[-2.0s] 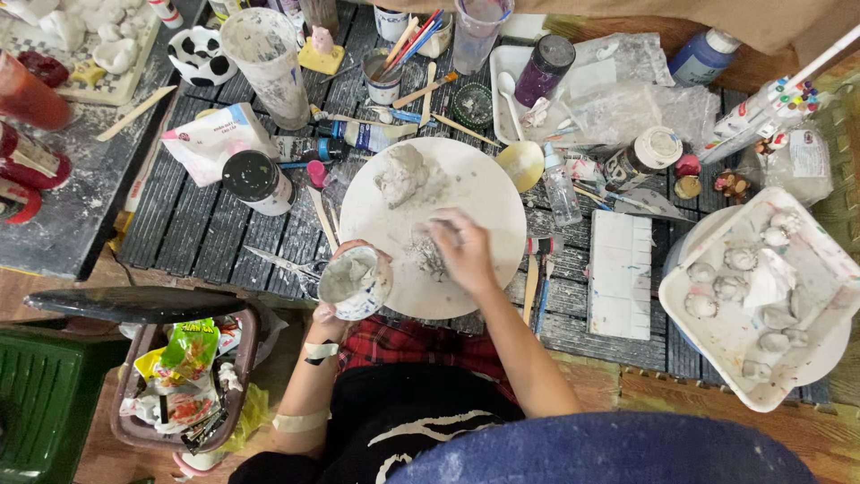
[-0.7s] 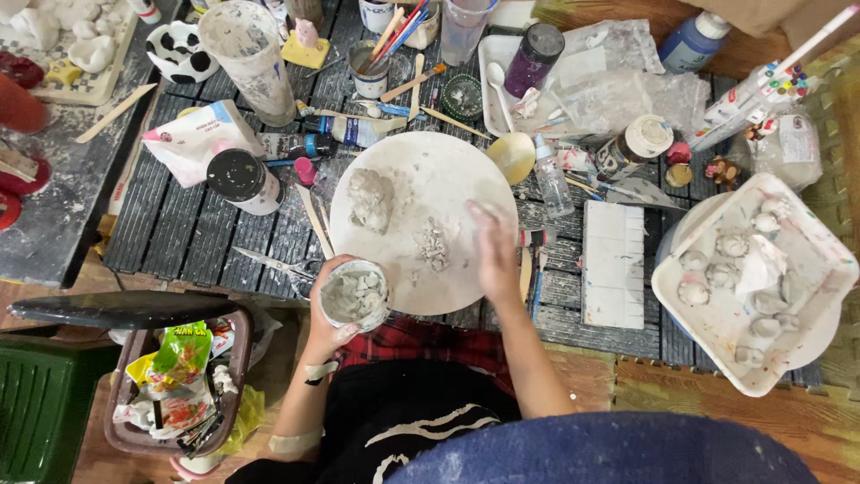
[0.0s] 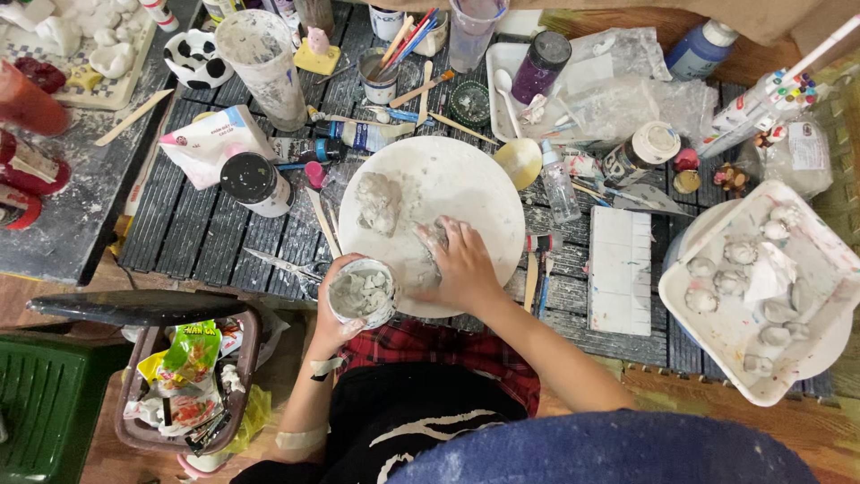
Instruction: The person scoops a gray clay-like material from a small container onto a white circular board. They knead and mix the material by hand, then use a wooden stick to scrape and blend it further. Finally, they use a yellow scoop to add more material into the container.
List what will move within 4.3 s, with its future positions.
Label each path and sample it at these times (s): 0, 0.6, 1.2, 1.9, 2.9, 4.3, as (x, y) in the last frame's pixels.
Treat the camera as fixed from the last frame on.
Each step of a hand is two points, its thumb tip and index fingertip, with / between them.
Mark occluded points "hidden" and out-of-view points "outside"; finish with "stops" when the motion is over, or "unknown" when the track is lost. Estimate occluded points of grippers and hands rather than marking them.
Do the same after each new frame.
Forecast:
small white container of gray clay: (361, 293) (371, 284) (395, 270) (395, 272) (399, 333) (408, 328)
left hand: (367, 317)/(364, 258) (385, 309)/(367, 254) (425, 291)/(382, 240) (426, 290)/(383, 239) (418, 358)/(386, 299) (429, 348)/(400, 293)
right hand: (407, 296)/(421, 225) (425, 243)/(431, 232) (399, 237)/(398, 233) (385, 249)/(389, 213) (427, 238)/(418, 223) (513, 258)/(516, 246)

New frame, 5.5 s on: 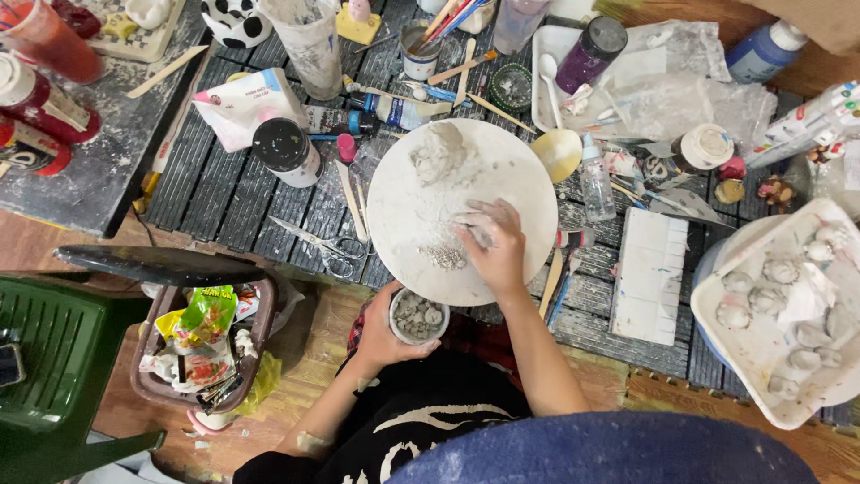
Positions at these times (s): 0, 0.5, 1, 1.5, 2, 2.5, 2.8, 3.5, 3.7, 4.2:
small white container of gray clay: (418, 315) (355, 278) (341, 255) (342, 261) (343, 262) (348, 263) (349, 266) (356, 267) (360, 268) (363, 269)
gray clay lump: (438, 151) (438, 151) (443, 156) (455, 142) (487, 161) (509, 164) (511, 166) (516, 179) (514, 181) (497, 162)
left hand: (435, 344)/(408, 281) (381, 302)/(333, 249) (369, 270)/(320, 228) (370, 277)/(321, 236) (371, 277)/(320, 237) (375, 279)/(328, 237) (377, 280)/(330, 238) (383, 283)/(339, 240) stops
right hand: (459, 227)/(463, 216) (480, 234)/(482, 215) (427, 180)/(433, 123) (445, 152)/(447, 124) (495, 131)/(495, 117) (504, 148)/(505, 134) (501, 153)/(508, 156) (510, 200)/(505, 163) (509, 196)/(506, 173) (568, 159)/(555, 115)

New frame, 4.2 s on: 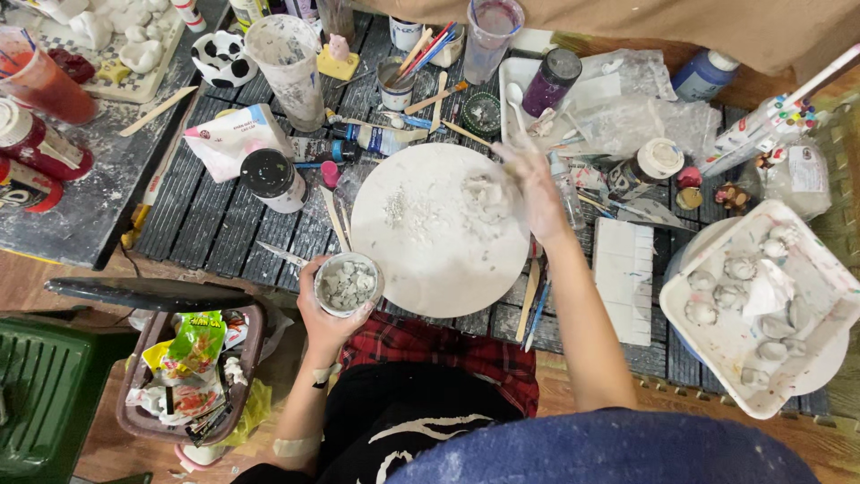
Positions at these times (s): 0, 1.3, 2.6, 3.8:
small white container of gray clay: (348, 284) (498, 270) (451, 275) (442, 293)
pale wooden sculpting stick: (333, 219) (334, 219) (341, 224) (545, 251)
left hand: (372, 299)/(329, 258) (343, 242)/(330, 221) (334, 261)/(305, 231) (457, 321)/(431, 263)
right hand: (534, 171)/(521, 133) (529, 273)/(524, 252) (541, 270)/(523, 259) (551, 272)/(549, 256)

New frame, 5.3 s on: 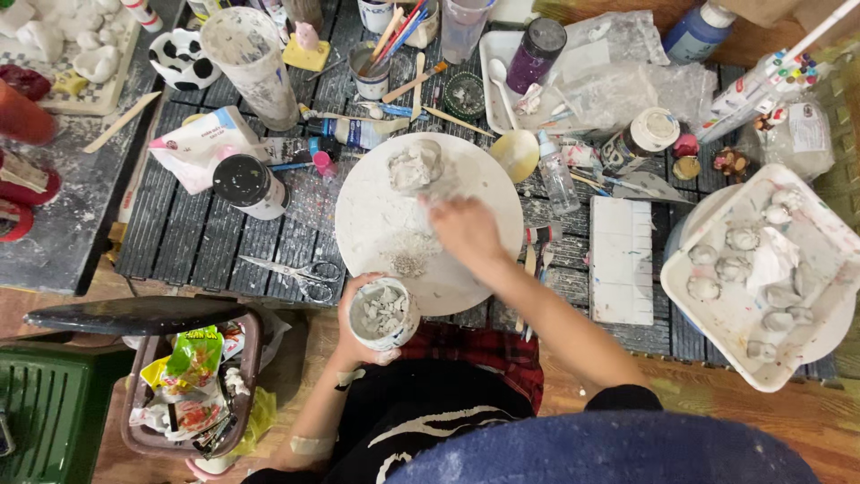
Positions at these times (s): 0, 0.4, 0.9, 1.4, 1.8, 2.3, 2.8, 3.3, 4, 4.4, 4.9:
small white container of gray clay: (383, 313) (385, 316) (394, 317) (399, 323) (400, 321) (369, 289) (359, 265) (354, 261) (352, 263) (359, 262) (371, 305)
pale wooden sculpting stick: (429, 204) (431, 259) (485, 247) (433, 259) (486, 244) (450, 232) (456, 237) (480, 248) (471, 229) (424, 221) (507, 187)
left hand: (396, 351)/(379, 279) (398, 351)/(381, 281) (410, 354)/(388, 281) (413, 358)/(395, 286) (412, 358)/(396, 285) (380, 324)/(370, 255) (375, 292)/(361, 232) (365, 287)/(358, 231) (360, 290)/(356, 232) (368, 291)/(362, 233) (382, 340)/(378, 276)
right hand: (444, 211)/(427, 193) (462, 271)/(436, 252) (501, 256)/(497, 235) (457, 287)/(448, 262) (500, 248)/(491, 240) (463, 234)/(453, 229) (466, 239)/(458, 236) (489, 249)/(485, 243) (478, 228)/(473, 222) (435, 221)/(431, 215) (512, 186)/(512, 185)

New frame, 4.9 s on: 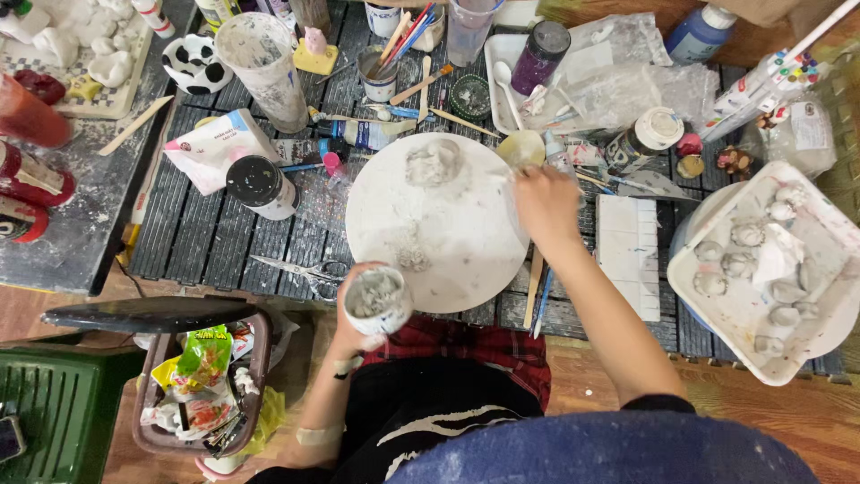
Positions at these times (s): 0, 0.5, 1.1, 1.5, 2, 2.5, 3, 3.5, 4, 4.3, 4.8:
small white container of gray clay: (378, 300) (422, 330) (411, 326) (393, 316) (362, 298) (355, 307) (338, 283) (314, 256) (345, 265) stops
pale wooden sculpting stick: (515, 181) (433, 243) (424, 236) (439, 214) (415, 239) (465, 211) (465, 214) (476, 205) (476, 201) (482, 211) (400, 241)
metal scissors: (301, 270) (301, 270) (301, 270) (301, 270) (301, 270) (301, 270) (266, 279) (274, 222) stops
left hand: (389, 335)/(384, 271) (423, 368)/(428, 296) (415, 363)/(416, 291) (398, 351)/(398, 282) (375, 332)/(370, 269) (378, 336)/(342, 286) (366, 305)/(316, 259) (348, 278)/(292, 236) (373, 293)/(327, 240) (395, 300)/(333, 250) (402, 290)/(330, 239)
right hand: (520, 181)/(520, 180) (469, 251)/(450, 233) (461, 244)/(440, 228) (455, 227)/(440, 211) (443, 246)/(422, 229) (490, 235)/(481, 215) (496, 233)/(482, 212) (496, 225)/(489, 205) (501, 223)/(491, 201) (496, 226)/(492, 212) (414, 276)/(416, 247)

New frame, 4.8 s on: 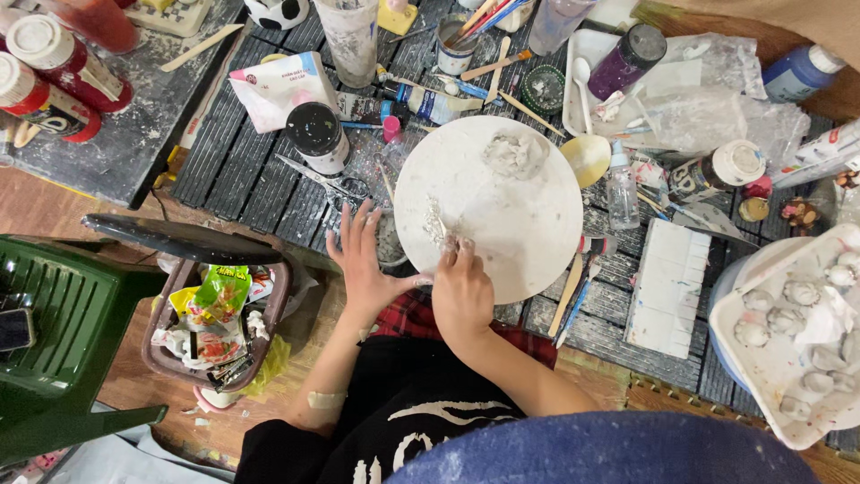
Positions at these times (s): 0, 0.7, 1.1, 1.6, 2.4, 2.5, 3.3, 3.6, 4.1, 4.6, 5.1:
pale wooden sculpting stick: (442, 229) (411, 235) (440, 207) (433, 227) (423, 223) (413, 228) (488, 242) (452, 229) (401, 234) (493, 222) (419, 218)
left hand: (435, 278)/(375, 212) (423, 273)/(374, 203) (427, 279)/(374, 204) (424, 276)/(370, 202) (422, 270)/(374, 206) (418, 263)/(375, 205) (428, 277)/(386, 209) stops
right hand: (449, 266)/(457, 237) (419, 264)/(418, 228) (455, 232)/(454, 214) (424, 256)/(436, 220) (433, 253)/(435, 228) (422, 257)/(423, 242) (515, 241)/(499, 237) (478, 228)/(454, 227) (440, 226)/(411, 227) (526, 224)/(512, 219) (450, 216)/(422, 218)

